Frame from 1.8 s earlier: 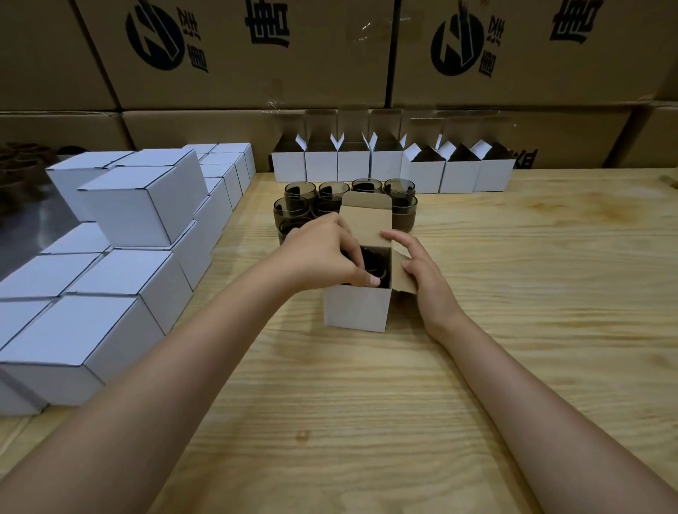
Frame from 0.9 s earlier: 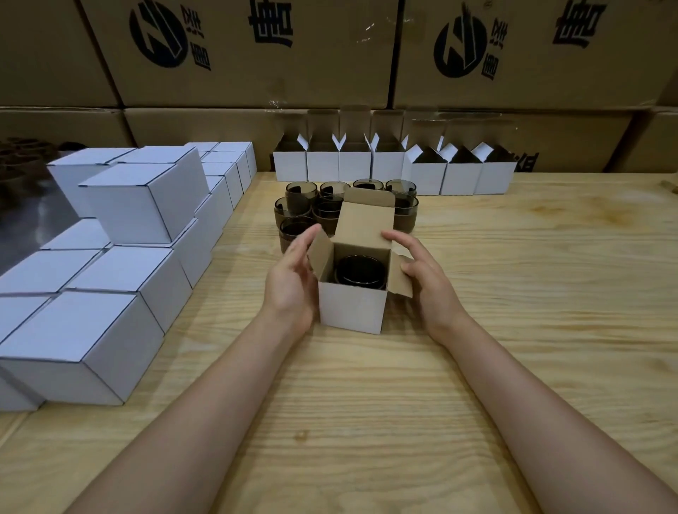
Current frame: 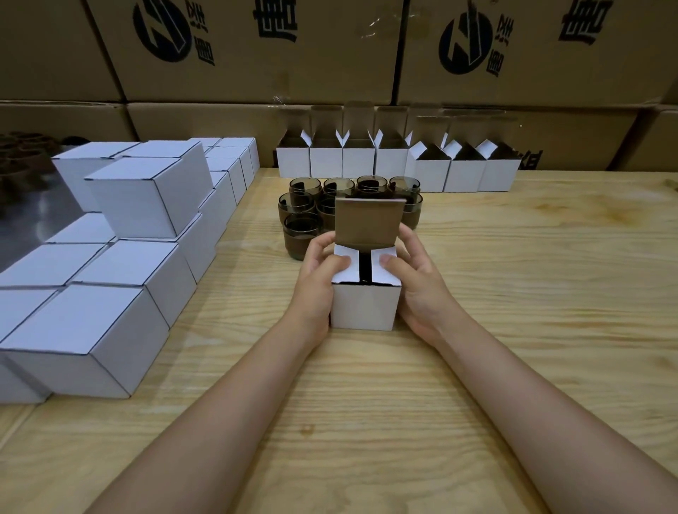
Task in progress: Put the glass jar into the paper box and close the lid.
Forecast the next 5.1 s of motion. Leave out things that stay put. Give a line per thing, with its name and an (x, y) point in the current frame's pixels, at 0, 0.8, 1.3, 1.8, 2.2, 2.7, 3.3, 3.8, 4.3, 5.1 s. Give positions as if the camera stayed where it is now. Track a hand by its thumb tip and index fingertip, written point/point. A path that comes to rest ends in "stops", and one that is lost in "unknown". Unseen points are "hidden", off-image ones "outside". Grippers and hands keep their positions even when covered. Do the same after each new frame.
white paper box: (366, 289) (366, 289) (363, 290) (366, 280) (254, 263) (249, 202) (254, 185) (250, 190) stops
left hand: (346, 259)/(345, 234) (337, 246)/(351, 245) (362, 277)/(350, 246) (385, 283)/(369, 274) (258, 268)/(244, 274) (242, 223)/(244, 194) (261, 215)/(259, 173) (335, 273)/(338, 274) (339, 269)/(339, 271) (342, 269)/(340, 271)
right hand: (378, 257)/(378, 222) (372, 285)/(378, 261) (384, 272)/(375, 272) (381, 268)/(369, 241) (399, 246)/(376, 235) (402, 244)/(369, 243) (397, 244)/(367, 245) (388, 255)/(365, 250) (456, 211)/(441, 208) (440, 165)/(439, 173)

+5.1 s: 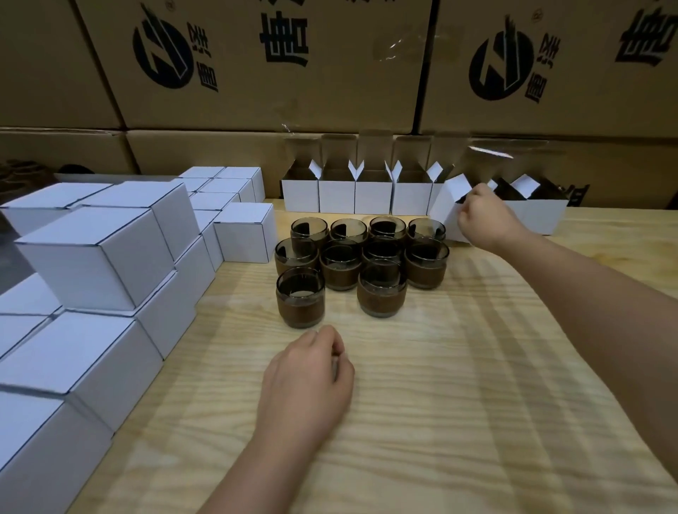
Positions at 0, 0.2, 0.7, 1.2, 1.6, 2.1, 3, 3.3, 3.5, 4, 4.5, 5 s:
white paper box: (453, 212) (485, 209) (367, 345) (386, 379) (398, 379) (406, 397) (401, 388) (392, 390) (392, 398) (388, 393) (399, 387) (402, 392)
smoked glass jar with brown band: (301, 298) (301, 298) (301, 298) (301, 298) (301, 298) (301, 298) (301, 298) (301, 298) (292, 303) (284, 327) (270, 281) (399, 331)
left hand: (345, 346)/(343, 350) (348, 352)/(342, 350) (385, 386)/(338, 284) (391, 396)/(366, 302) (385, 387)/(368, 307) (396, 412)/(371, 287) (394, 418)/(350, 322) (388, 403)/(351, 308) (389, 405)/(344, 302) (379, 395)/(354, 329) (387, 404)/(351, 323) (387, 405)/(354, 320)
right hand: (470, 207)/(468, 215) (508, 202)/(507, 206) (382, 362)/(382, 352) (409, 328)/(389, 318) (466, 326)/(442, 306) (440, 334)/(418, 302) (430, 318)/(428, 287) (286, 273)/(291, 255) (302, 287)/(290, 253) (262, 318)/(302, 317) (261, 269)/(253, 231) (386, 324)/(350, 293)

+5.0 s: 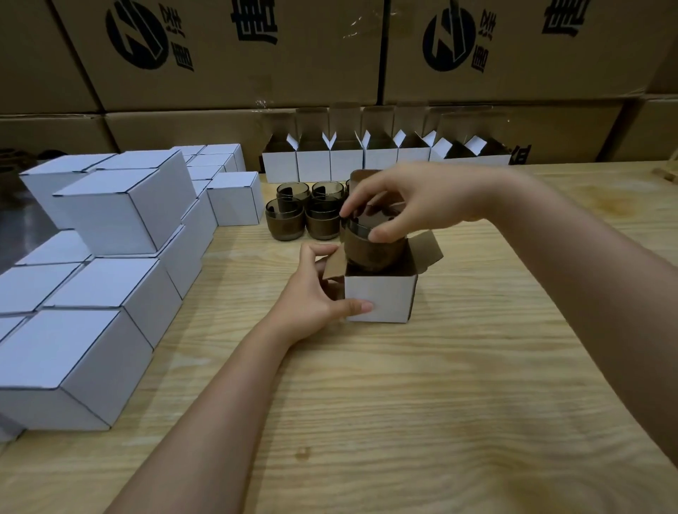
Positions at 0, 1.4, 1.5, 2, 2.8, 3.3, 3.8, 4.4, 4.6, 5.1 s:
white paper box: (380, 291) (379, 288) (378, 288) (378, 284) (378, 280) (374, 281) (368, 269) (236, 234) (227, 217) (239, 204)
smoked glass jar with brown band: (374, 241) (378, 261) (378, 261) (378, 261) hidden hidden hidden hidden hidden hidden
left hand: (370, 307)/(339, 251) (373, 305)/(337, 248) (374, 306)/(337, 247) (375, 305)/(362, 244) (377, 303)/(339, 247) (356, 266)/(361, 247) (377, 271)/(370, 254) (256, 246)/(231, 241) (238, 235)/(223, 230) (233, 209)/(227, 204)
right hand: (364, 235)/(335, 215) (440, 236)/(437, 211) (413, 242)/(402, 233) (398, 248)/(399, 228) (387, 261)/(395, 245) (398, 256)/(388, 257) (383, 246)/(382, 224) (399, 246)/(387, 238) (399, 248)/(386, 239) (395, 251)/(379, 242)

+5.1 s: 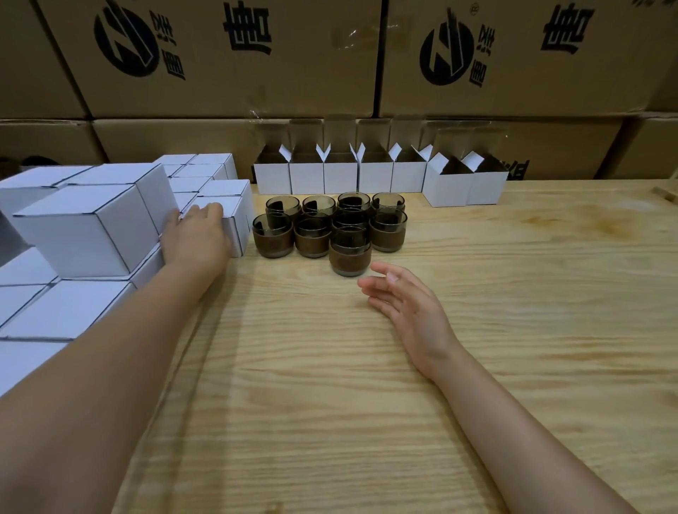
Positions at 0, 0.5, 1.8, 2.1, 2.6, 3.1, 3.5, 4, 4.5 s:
white paper box: (448, 185) (448, 185) (442, 183) (445, 190) (414, 238) (335, 294) (346, 310) (348, 311) (350, 316)
left hand: (217, 225)/(212, 219) (311, 290)/(308, 300) (308, 298)/(307, 278) (305, 301)/(303, 282) (341, 290)/(308, 279) (325, 273)/(324, 242) (330, 277)/(324, 244) (328, 280)/(343, 250) (306, 287)/(316, 269)
right hand: (384, 276)/(368, 266) (376, 281)/(364, 271) (451, 187)/(449, 187) (460, 180)/(457, 185) (435, 215)/(439, 227) (338, 307)/(338, 312) (362, 274)/(355, 263) (390, 285)/(368, 252) (392, 282)/(366, 248)

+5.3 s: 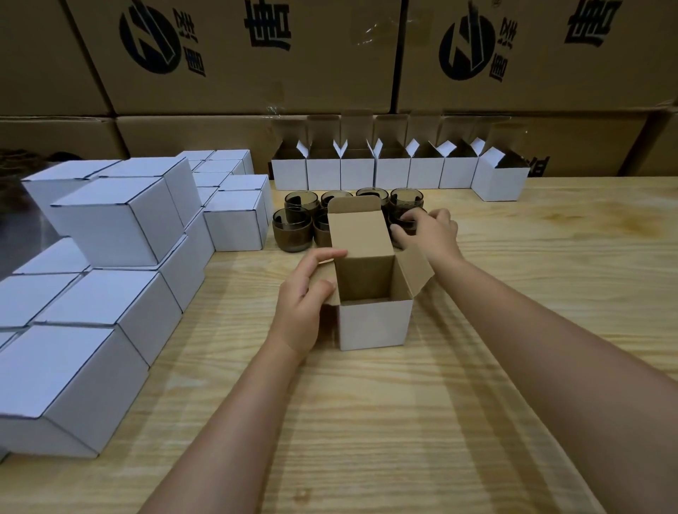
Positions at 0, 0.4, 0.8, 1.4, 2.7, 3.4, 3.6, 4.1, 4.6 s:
smoked glass jar with brown band: (404, 229) (420, 241) (436, 228) (368, 264) (371, 283) (371, 283) (371, 283) hidden hidden
left hand: (329, 281)/(350, 253) (329, 280)/(350, 254) (329, 280)/(350, 254) (334, 276)/(350, 253) (332, 278)/(350, 251) (346, 264)/(346, 246) (348, 268)/(353, 250) (346, 264)/(355, 253) (368, 283)/(356, 256)
right hand: (394, 224)/(401, 217) (408, 237)/(431, 247) (437, 204)/(456, 213) (348, 242)/(387, 250) (400, 253)/(398, 250) (373, 272)/(362, 268) (373, 271)/(357, 250) (391, 266)/(380, 253) (385, 291)/(376, 271)

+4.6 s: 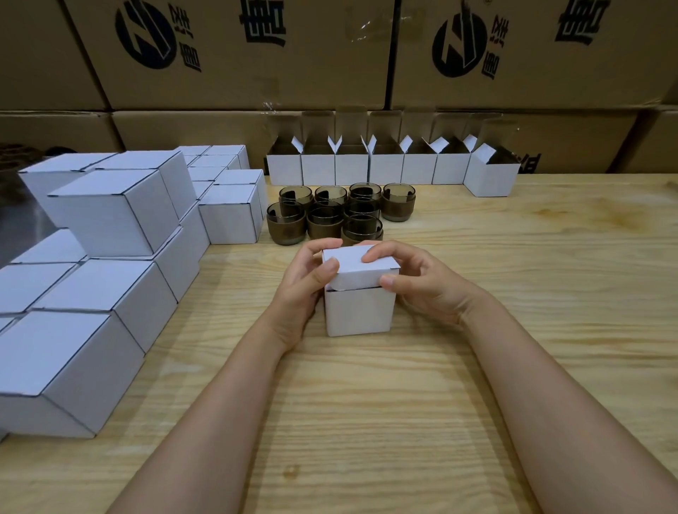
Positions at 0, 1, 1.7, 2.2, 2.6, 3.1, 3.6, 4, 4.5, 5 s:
white paper box: (360, 294) (355, 283) (236, 244) (227, 219) (224, 224) stops
white paper box: (492, 174) (492, 174) (492, 174) (492, 174) (492, 174) (492, 174) (492, 174) (485, 171) (473, 176) (398, 220)
left hand: (356, 271)/(347, 247) (333, 258)/(341, 250) (243, 263)/(228, 258) (219, 244)/(220, 210) (267, 238)/(255, 204) (307, 276)/(307, 274) (312, 275)/(309, 271) (316, 272)/(309, 267) (310, 277)/(306, 276) (331, 260)/(316, 275)
right hand: (374, 280)/(365, 260) (378, 273)/(367, 238) (395, 256)/(365, 238) (391, 258)/(361, 243) (393, 252)/(360, 242) (402, 229)/(387, 225) (474, 196)/(478, 195) (493, 189)/(496, 193) (484, 179)/(487, 185) (391, 241)/(400, 254)

